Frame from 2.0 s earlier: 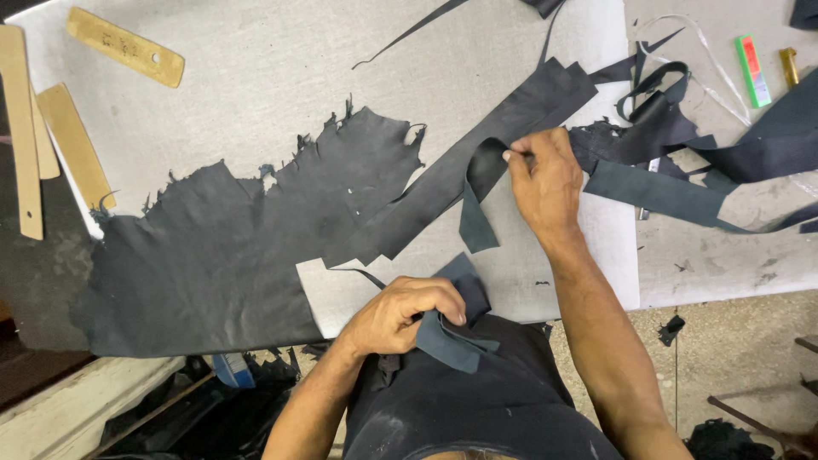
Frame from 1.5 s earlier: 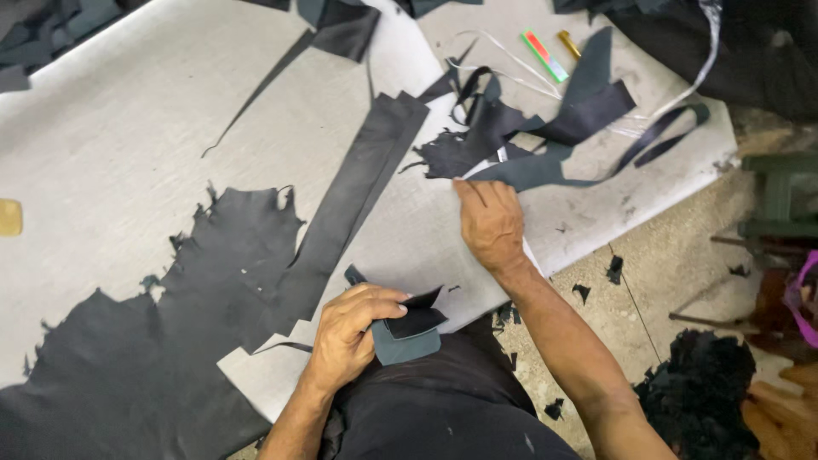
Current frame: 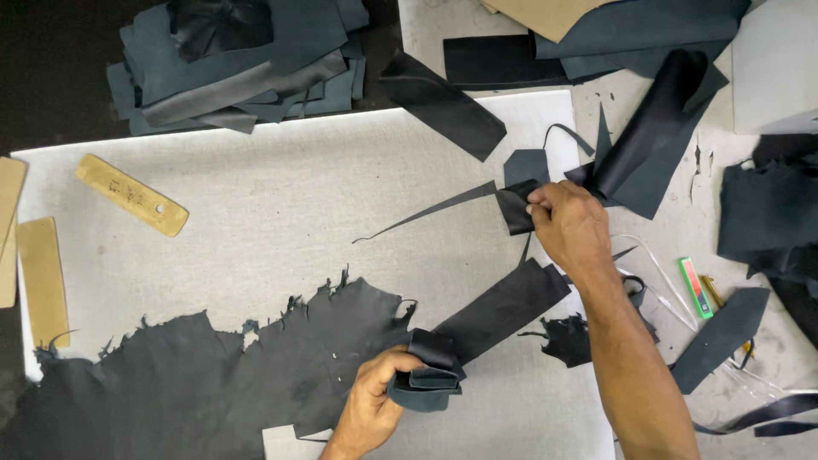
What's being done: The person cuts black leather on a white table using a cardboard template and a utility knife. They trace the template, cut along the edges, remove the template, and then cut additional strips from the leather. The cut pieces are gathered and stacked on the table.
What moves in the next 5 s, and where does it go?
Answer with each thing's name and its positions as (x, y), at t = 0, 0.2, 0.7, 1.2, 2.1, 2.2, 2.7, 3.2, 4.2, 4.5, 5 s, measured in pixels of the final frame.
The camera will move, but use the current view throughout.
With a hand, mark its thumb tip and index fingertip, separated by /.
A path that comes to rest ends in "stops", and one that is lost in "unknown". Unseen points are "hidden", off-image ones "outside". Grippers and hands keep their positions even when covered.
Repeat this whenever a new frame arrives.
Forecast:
bunch of cut leather pieces: (428, 373) (448, 377) (440, 396) (419, 362) (411, 372) (411, 368) (365, 342) (417, 246) (465, 221) (476, 221) (474, 182)
dark leather piece with pointed end: (521, 194) (525, 201) (516, 210) (534, 266) (468, 236) (471, 236) (471, 236) (471, 236) hidden hidden hidden
glossy black leather piece: (442, 105) (442, 105) (442, 105) (442, 105) (442, 105) (442, 105) (552, 215) (683, 310) stops
left hand: (420, 382)/(421, 372) (434, 379)/(444, 373) (427, 397)/(430, 387) (412, 365)/(412, 355) (404, 375)/(401, 334) (404, 372)/(402, 334) (364, 357)/(342, 309) (432, 264)/(414, 215) (442, 203)/(440, 187) (474, 225)/(452, 200) (497, 181)/(504, 159)
right hand: (531, 207)/(538, 188) (530, 218)/(546, 197) (521, 223)/(536, 201) (553, 275)/(555, 254) (517, 184)/(528, 173) (499, 160)/(522, 152) (595, 242)/(597, 232) (719, 378)/(742, 369) (701, 377)/(706, 370) (697, 369)/(705, 366) (690, 369)/(699, 369)

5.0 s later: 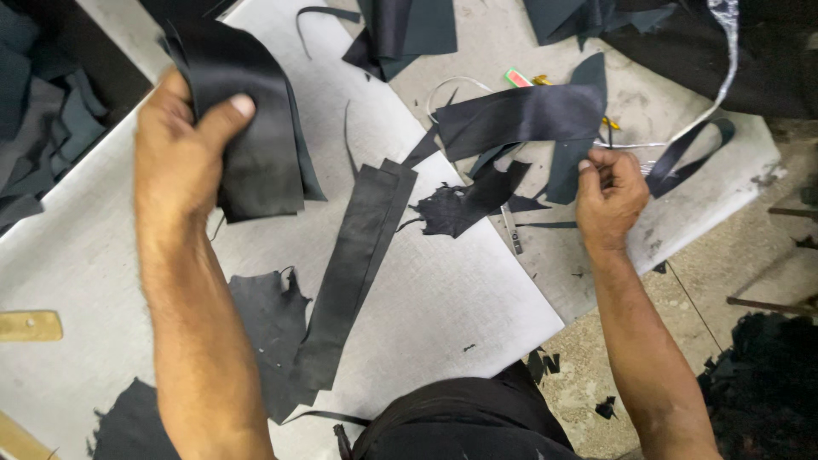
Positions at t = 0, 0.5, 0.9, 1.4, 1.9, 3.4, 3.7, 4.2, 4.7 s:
large black leather hide: (256, 351) (256, 351) (256, 351) (256, 351) (256, 351) (178, 459) (185, 452) (190, 441) (195, 445)
bunch of cut leather pieces: (249, 121) (261, 50) (261, 50) (261, 50) (261, 50) hidden hidden hidden hidden
teal leather piece with pointed end: (575, 147) (575, 147) (631, 142) (283, 39) hidden hidden hidden hidden hidden
left hand: (241, 112)/(236, 83) (236, 163)/(207, 131) (328, 352)/(326, 337) (410, 351)/(395, 338) (410, 348)/(394, 347) (167, 419)/(114, 409) (168, 416)/(113, 406) (89, 416)/(42, 407) (123, 447)/(77, 445)
right hand: (587, 163)/(592, 159) (570, 181)/(581, 164) (640, 135)/(646, 130) outside (394, 297)/(383, 290) (382, 236)/(389, 243) (394, 299)/(413, 281) (454, 380)/(465, 375) (405, 363)/(408, 370)

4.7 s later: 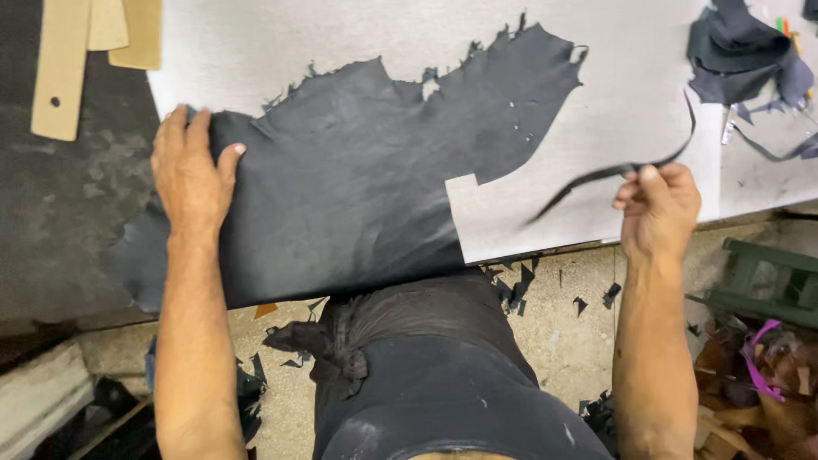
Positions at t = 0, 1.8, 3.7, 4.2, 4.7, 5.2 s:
large black leather hide: (351, 179) (464, 142) (445, 102) (434, 106) (434, 139) (407, 98)
left hand: (240, 149)/(202, 111) (472, 76)/outside (352, 99)/(328, 83) (332, 202)/(320, 208) (311, 247)/(299, 249) (493, 212)/(484, 158)
right hand: (643, 172)/(650, 175) (700, 205)/(694, 217) (624, 139)/(641, 108) (633, 172)/(640, 163) (648, 249)/(652, 253) (572, 128)/(585, 127)

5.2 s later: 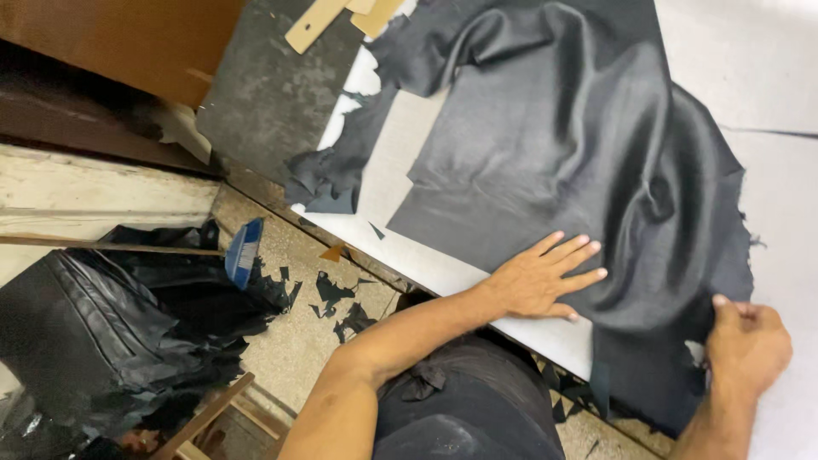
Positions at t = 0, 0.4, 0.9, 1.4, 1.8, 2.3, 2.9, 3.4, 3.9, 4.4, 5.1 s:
large black leather hide: (562, 166) (574, 158) (559, 220) (552, 181) stops
long cardboard template: (320, 20) (320, 20) (344, 44) (504, 266) (506, 267) (500, 266) (496, 264) (496, 264) (496, 264) (492, 269) (503, 268)
metal utility knife: outside outside outside outside outside outside outside (716, 342) (549, 280) (414, 230) (421, 215)
left hand: (572, 316)/(598, 262) (385, 87)/(362, 44) (351, 70)/(353, 62) (416, 250)/(431, 229) (397, 242)/(401, 226) (397, 242)/(399, 233) (403, 276)/(411, 261) (446, 319)/(458, 306) (443, 318)/(456, 294) (477, 329)/(477, 261) (471, 329)/(476, 281)
right hand: (724, 302)/(743, 311) (737, 370)/(740, 365) (654, 414)/(656, 416) (620, 351)/(634, 345) (599, 340)/(608, 324) (596, 329)/(606, 317) outside unknown

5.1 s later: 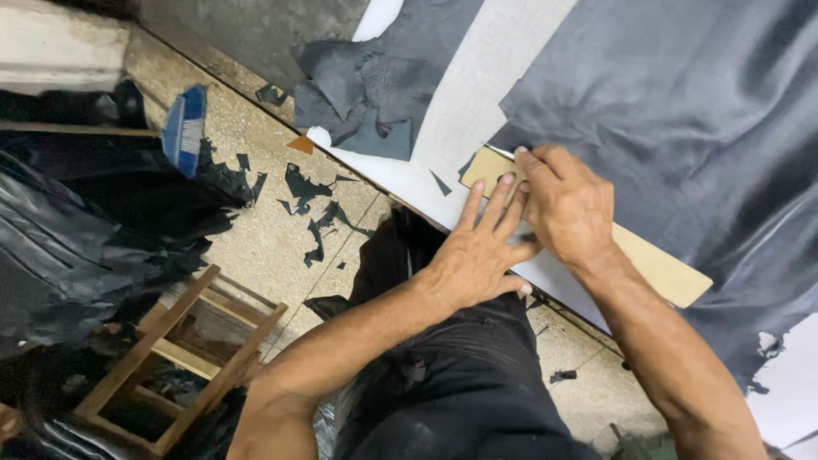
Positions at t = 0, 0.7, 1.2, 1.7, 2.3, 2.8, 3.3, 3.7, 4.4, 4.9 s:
long cardboard template: (588, 230) (570, 228) (564, 223) (551, 216) (532, 199) (523, 109) stops
metal utility knife: (504, 153) (705, 293) (666, 308) (640, 300) (671, 326) (764, 316) outside outside stops
wide black leather strip: hidden hidden hidden hidden (592, 234) (657, 263) (741, 200) outside outside outside
left hand: (527, 289)/(540, 233) (524, 269)/(541, 227) (608, 301)/(656, 279) (632, 265)/(661, 269) (588, 216)/(651, 183) (610, 265)/(609, 244) (686, 152)/(692, 131) outside outside outside
right hand: (531, 182)/(524, 156) (716, 328)/(718, 301) (643, 326)/(658, 311) (636, 318)/(637, 295) (661, 310)/(679, 294) (731, 297)/(737, 304) outside outside outside outside

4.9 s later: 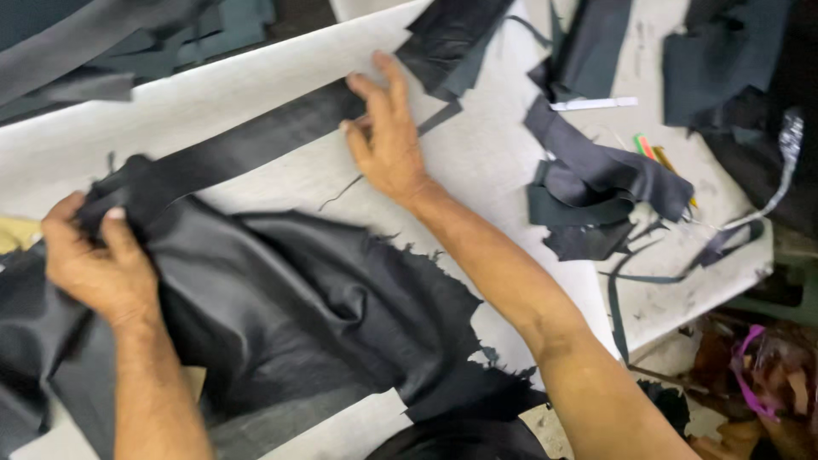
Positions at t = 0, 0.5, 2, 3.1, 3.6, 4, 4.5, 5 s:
long black leather strip: (575, 198) (575, 198) (385, 239) (347, 163) (390, 227) (426, 258) stops
narrow black leather strip: hidden hidden (465, 233) (465, 233) (460, 238) (592, 240) (450, 338) (419, 309)
left hand: (114, 220)/(91, 205) (116, 221)/(84, 200) (270, 343)/(251, 319) (171, 305)/(157, 295) (282, 312)/(274, 302) (328, 341)/(307, 322) (381, 400)/(378, 377) (290, 353)/(291, 336)
right hand: (353, 128)/(357, 81) (569, 146)/(580, 116) (471, 195)/(488, 167) (490, 98)/(499, 85) (473, 216)/(489, 199) (598, 243)/(607, 232) (525, 273)/(527, 266) (528, 239)/(514, 247)

